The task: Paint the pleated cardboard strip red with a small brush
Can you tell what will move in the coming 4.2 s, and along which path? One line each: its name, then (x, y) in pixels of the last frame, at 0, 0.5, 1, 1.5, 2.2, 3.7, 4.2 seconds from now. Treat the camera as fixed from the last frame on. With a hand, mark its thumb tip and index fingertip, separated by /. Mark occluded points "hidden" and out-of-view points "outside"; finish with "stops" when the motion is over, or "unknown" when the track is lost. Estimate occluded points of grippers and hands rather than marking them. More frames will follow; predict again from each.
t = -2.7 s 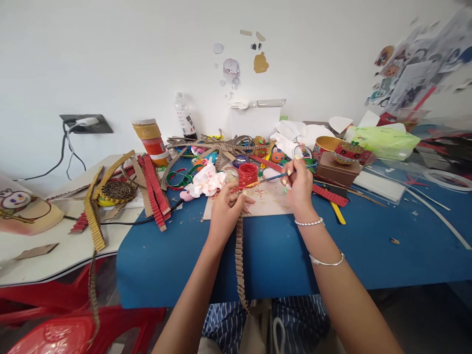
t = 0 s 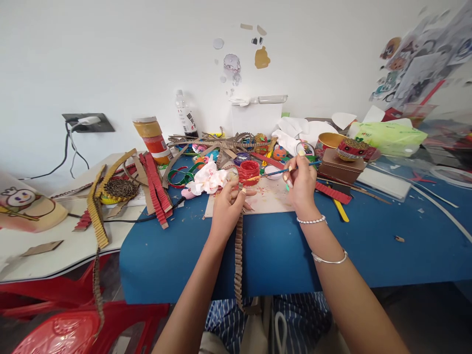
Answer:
small blue paintbrush: (274, 173) (274, 173) (274, 173) (274, 173) (275, 172) (295, 171) (291, 187)
right hand: (302, 153)/(293, 170) (303, 153)/(292, 169) (301, 153)/(292, 168) (302, 153)/(293, 169) (303, 152)/(293, 168) (300, 171)/(300, 169) (295, 193)/(293, 188)

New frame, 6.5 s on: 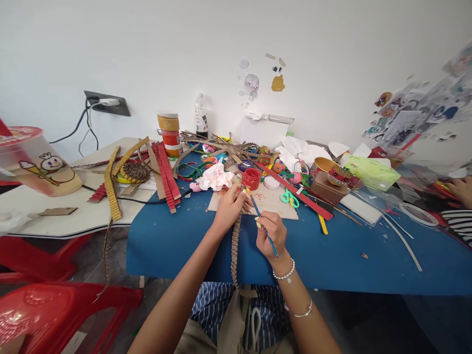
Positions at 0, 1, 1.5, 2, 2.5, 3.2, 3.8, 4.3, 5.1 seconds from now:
small blue paintbrush: (262, 221) (263, 222) (263, 222) (264, 222) (265, 222) (266, 222) (270, 219) stops
right hand: (261, 224)/(256, 221) (261, 224)/(256, 222) (262, 224)/(256, 221) (262, 226)/(257, 223) (263, 226)/(258, 222) (264, 225)/(259, 222) (268, 224)/(268, 219) (268, 223)/(267, 218) (270, 222)/(270, 216)

